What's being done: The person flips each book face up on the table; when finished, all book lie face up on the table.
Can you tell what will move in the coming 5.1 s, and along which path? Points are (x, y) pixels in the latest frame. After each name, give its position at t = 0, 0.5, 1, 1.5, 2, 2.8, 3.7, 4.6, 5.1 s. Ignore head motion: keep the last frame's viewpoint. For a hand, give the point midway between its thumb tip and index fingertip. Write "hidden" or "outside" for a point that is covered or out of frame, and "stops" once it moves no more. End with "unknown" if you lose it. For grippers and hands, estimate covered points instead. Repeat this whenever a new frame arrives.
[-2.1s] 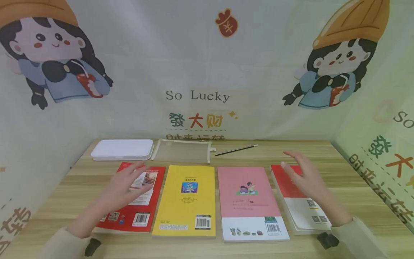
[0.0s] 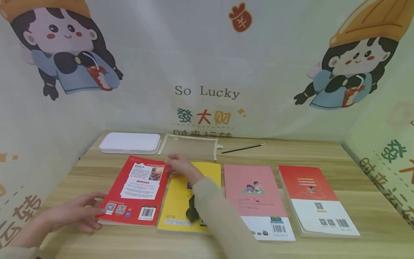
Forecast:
red book with illustrated cover: (136, 189) (136, 190) (136, 190) (135, 185) (140, 174) (143, 172) (148, 165) (153, 160) (138, 148)
left hand: (109, 199) (109, 200) (111, 201) (110, 201) (109, 189) (112, 189) (117, 187) (121, 183) (113, 177)
right hand: (165, 157) (164, 157) (164, 154) (163, 148) (172, 141) (176, 135) (184, 134) (187, 142) (181, 153)

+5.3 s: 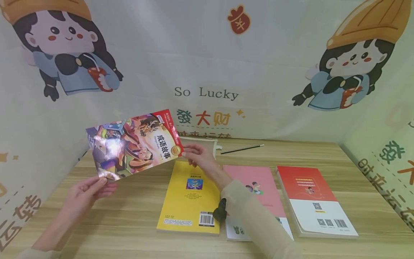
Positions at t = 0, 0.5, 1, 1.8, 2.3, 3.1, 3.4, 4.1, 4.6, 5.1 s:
red book with illustrated cover: (135, 145) (137, 158) (137, 171) (132, 183) (119, 189) (114, 191) stops
left hand: (111, 176) (111, 177) (101, 170) (97, 194) (84, 205) (82, 207) (93, 192) (146, 195) (161, 207) (162, 203)
right hand: (180, 148) (178, 151) (179, 151) (165, 151) (152, 155) (148, 158) (153, 152) (181, 156) (202, 158) (211, 158)

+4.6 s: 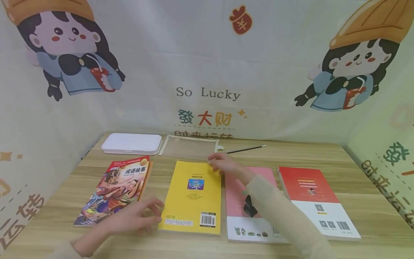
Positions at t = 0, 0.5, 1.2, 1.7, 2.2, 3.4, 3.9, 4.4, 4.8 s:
yellow book: (193, 196) (193, 196) (193, 196) (191, 194) (191, 191) (194, 183) (192, 180) (191, 178) (190, 177)
left hand: (162, 207) (163, 203) (163, 207) (162, 206) (161, 208) (159, 200) (156, 197) (153, 196) (152, 197)
right hand: (204, 158) (213, 158) (212, 159) (212, 155) (213, 154) (218, 151) (219, 143) (218, 140) (217, 138)

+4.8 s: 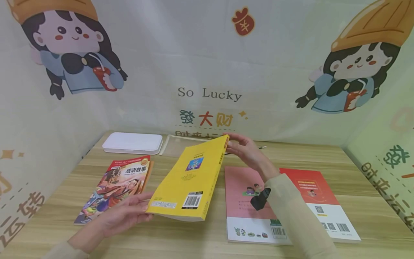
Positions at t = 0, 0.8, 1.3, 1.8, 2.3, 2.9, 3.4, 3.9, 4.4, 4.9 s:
yellow book: (191, 177) (193, 173) (195, 169) (193, 169) (188, 169) (188, 175) (185, 181) stops
left hand: (153, 196) (156, 196) (157, 192) (161, 199) (159, 197) (157, 195) (153, 197) (150, 197) (150, 194) (144, 183)
right hand: (218, 138) (222, 138) (223, 136) (219, 135) (215, 133) (212, 138) (204, 141) (203, 147) (207, 160) (209, 161)

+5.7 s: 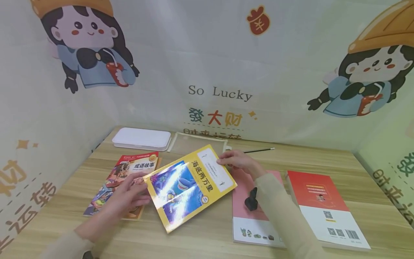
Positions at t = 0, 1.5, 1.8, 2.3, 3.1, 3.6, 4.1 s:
yellow book: (190, 186) (189, 197) (189, 197) (189, 196) (188, 197) (188, 195) (187, 192)
left hand: (147, 175) (150, 199) (151, 199) (152, 199) (152, 201) (155, 201) (156, 201)
right hand: (212, 158) (200, 162) (202, 160) (218, 163) (217, 170) (214, 167) (212, 163)

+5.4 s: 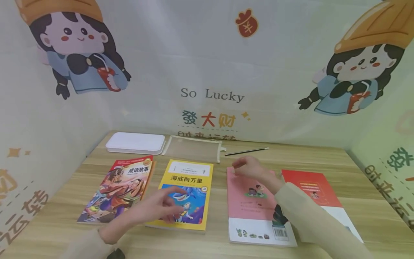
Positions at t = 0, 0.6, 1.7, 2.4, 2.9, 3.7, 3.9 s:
pink and white book: (258, 204) (258, 204) (258, 204) (259, 204) (260, 204) (260, 196) (260, 194)
left hand: (183, 196) (210, 214) (222, 216) (223, 217) (222, 216) (223, 220) (226, 218)
right hand: (227, 166) (245, 168) (261, 167) (263, 165) (264, 164) (267, 157) (267, 157)

